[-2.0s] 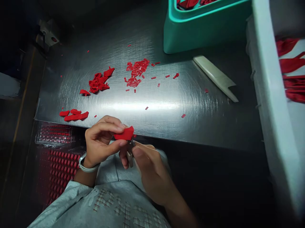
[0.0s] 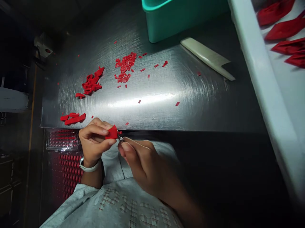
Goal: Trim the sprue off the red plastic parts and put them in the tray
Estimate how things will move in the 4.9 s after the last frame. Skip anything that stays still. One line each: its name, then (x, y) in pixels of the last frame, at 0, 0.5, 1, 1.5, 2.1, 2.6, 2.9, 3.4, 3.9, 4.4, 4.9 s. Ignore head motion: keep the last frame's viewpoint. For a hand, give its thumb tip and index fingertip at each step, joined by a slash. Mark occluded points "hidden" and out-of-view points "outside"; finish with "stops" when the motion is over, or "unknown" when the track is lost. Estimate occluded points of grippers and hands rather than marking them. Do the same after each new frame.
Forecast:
metal sprue cutters: (122, 141) (131, 139) (134, 140) (124, 140) (123, 142) (123, 142) (121, 142) (121, 142) (122, 143) (121, 141) (134, 131)
red plastic part: (112, 133) (100, 122) (86, 117) stops
red plastic part: (80, 96) (80, 96) (80, 96) (82, 102) (110, 126) (109, 128) (106, 129) (104, 131) (110, 135) (111, 133) (80, 109)
left hand: (115, 141)/(107, 133) (102, 125)/(95, 118) (82, 109)/(81, 100) (83, 104)/(84, 101) (117, 134)/(117, 125) (116, 136)/(114, 126) (114, 137)/(111, 127) (113, 139)/(108, 128) (118, 143)/(116, 134) (117, 138)/(115, 131) (84, 111)/(85, 108)
right hand: (118, 141)/(125, 160) (126, 126)/(126, 150) (131, 129)/(130, 151) (120, 132)/(123, 154) (121, 134)/(122, 160) (120, 136)/(125, 160) (118, 139)/(127, 162) (118, 140)/(129, 164) (118, 142)/(130, 165) (117, 140)/(133, 161) (131, 121)/(128, 144)

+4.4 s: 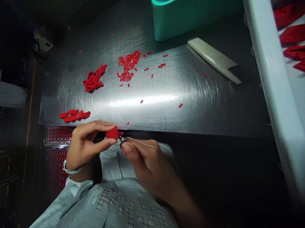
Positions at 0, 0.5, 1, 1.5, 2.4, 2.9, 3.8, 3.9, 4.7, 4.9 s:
metal sprue cutters: (122, 141) (136, 132) (131, 137) (113, 140) (119, 141) (120, 140) (122, 139) (122, 137) (128, 137) (125, 140)
red plastic part: (112, 133) (80, 106) stops
red plastic part: hidden hidden (90, 89) (94, 111) (109, 125) (111, 130) (114, 131) (115, 130) (87, 106) (87, 106)
left hand: (118, 138)/(117, 130) (85, 109)/(85, 105) (91, 96)/(90, 87) (90, 112)/(88, 103) (110, 131)/(104, 123) (110, 136)/(105, 131) (116, 137)/(108, 134) (116, 135)/(109, 130) (89, 103)/(89, 96) (97, 93)/(99, 81)
right hand: (118, 139)/(133, 161) (134, 121)/(128, 144) (128, 127)/(127, 150) (114, 130)/(108, 153) (118, 133)/(118, 158) (118, 134)/(121, 159) (116, 136)/(128, 158) (120, 132)/(127, 157) (126, 127)/(123, 151) (122, 129)/(121, 152)

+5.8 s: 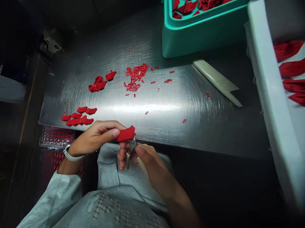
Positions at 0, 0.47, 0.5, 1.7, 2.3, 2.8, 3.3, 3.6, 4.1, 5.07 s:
metal sprue cutters: (131, 149) (133, 155) (132, 154) (129, 147) (129, 147) (131, 149) (131, 149) (133, 147) (135, 150) (133, 151)
red plastic part: (126, 134) (125, 139) (124, 140) (124, 139) (123, 139) (125, 141) (125, 141) (121, 138) (96, 123) (98, 116)
left hand: (125, 129)/(126, 143) (124, 137)/(131, 135) (124, 139)/(131, 134) (122, 142)/(122, 134) (121, 144)/(121, 135) (121, 147)/(121, 136) (120, 145)/(122, 137) (117, 139)/(120, 134) (99, 125)/(99, 121) (101, 104)/(99, 99)
right hand: (134, 140)/(117, 154) (130, 143)/(127, 169) (129, 144)/(128, 169) (124, 147)/(137, 168) (126, 145)/(135, 169) (127, 147)/(132, 171) (128, 147)/(138, 172) (130, 144)/(135, 168) (132, 143)/(134, 168) (128, 144)/(132, 167)

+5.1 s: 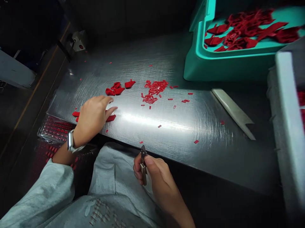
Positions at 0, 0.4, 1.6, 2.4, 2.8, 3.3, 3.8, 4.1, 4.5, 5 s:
metal sprue cutters: (144, 160) (152, 163) (147, 176) (146, 170) (145, 167) (145, 165) (143, 166) (143, 166) (143, 167) (141, 164)
red plastic part: (119, 91) (126, 96) (144, 155) (152, 163) (152, 160) (154, 159) (148, 157) (145, 157) (141, 158) (140, 154)
left hand: (116, 107)/(114, 102) (126, 100)/(129, 98) (143, 152)/(143, 152) (141, 167)/(153, 159) (144, 167)/(154, 155) (147, 167)/(155, 154) (142, 163)/(148, 154) (140, 165)/(145, 156) (135, 164)/(142, 155) (137, 157)/(142, 152)
right hand: (142, 152)/(138, 175) (151, 154)/(142, 175) (153, 166)/(138, 192) (147, 165)/(149, 194) (144, 164)/(150, 192) (145, 162)/(143, 191) unknown

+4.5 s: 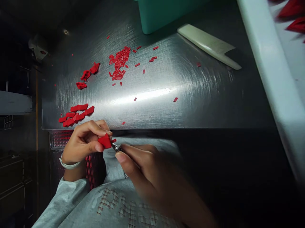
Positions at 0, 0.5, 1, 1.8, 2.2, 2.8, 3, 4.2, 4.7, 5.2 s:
metal sprue cutters: (118, 149) (117, 146) (118, 148) (117, 147) (119, 138) (121, 141) (124, 139) (117, 142) (121, 144) (117, 145)
red plastic part: (105, 141) (105, 138) (106, 139) (106, 139) (108, 130) (88, 121) (58, 106) (65, 111) stops
red plastic part: (81, 85) (81, 85) (81, 85) (81, 85) (81, 85) (81, 85) (81, 85) (87, 135) (92, 136) (91, 137)
left hand: (100, 150)/(106, 138) (102, 142)/(108, 135) (104, 142)/(108, 136) (107, 141)/(111, 135) (109, 132)/(110, 127) (84, 117)/(87, 116) (61, 107)/(64, 105) (101, 138)/(105, 136) (107, 141)/(116, 139) (107, 140)/(115, 141)
right hand: (113, 149)/(131, 173) (112, 146)/(130, 167) (114, 146)/(127, 164) (114, 147)/(119, 159) (116, 134)/(129, 157) (115, 133)/(120, 158) (118, 132)/(122, 154) (110, 138)/(114, 158) (112, 144)/(125, 165) (108, 144)/(123, 167)

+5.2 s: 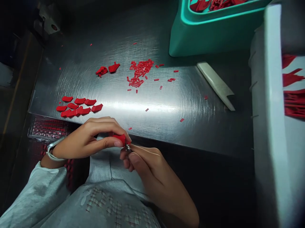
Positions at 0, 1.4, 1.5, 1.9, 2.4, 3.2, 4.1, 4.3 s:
metal sprue cutters: (129, 149) (132, 146) (131, 146) (133, 149) (136, 156) (139, 142) (142, 143) (145, 144)
red plastic part: (120, 139) (142, 142) (142, 142) (142, 142) (145, 144) (143, 135) (59, 104) hidden
left hand: (126, 144)/(133, 146) (131, 143)/(136, 141) (132, 142)/(136, 141) (134, 143)/(136, 143) (135, 144)/(137, 145) (137, 136)/(132, 131) (59, 102)/(60, 99) (74, 91)/(74, 85)
right hand: (126, 148)/(128, 171) (130, 147)/(142, 170) (130, 145)/(141, 169) (129, 149)/(139, 171) (122, 155)/(135, 173) (125, 143)/(139, 161) (135, 143)/(132, 160) (141, 144)/(127, 153)

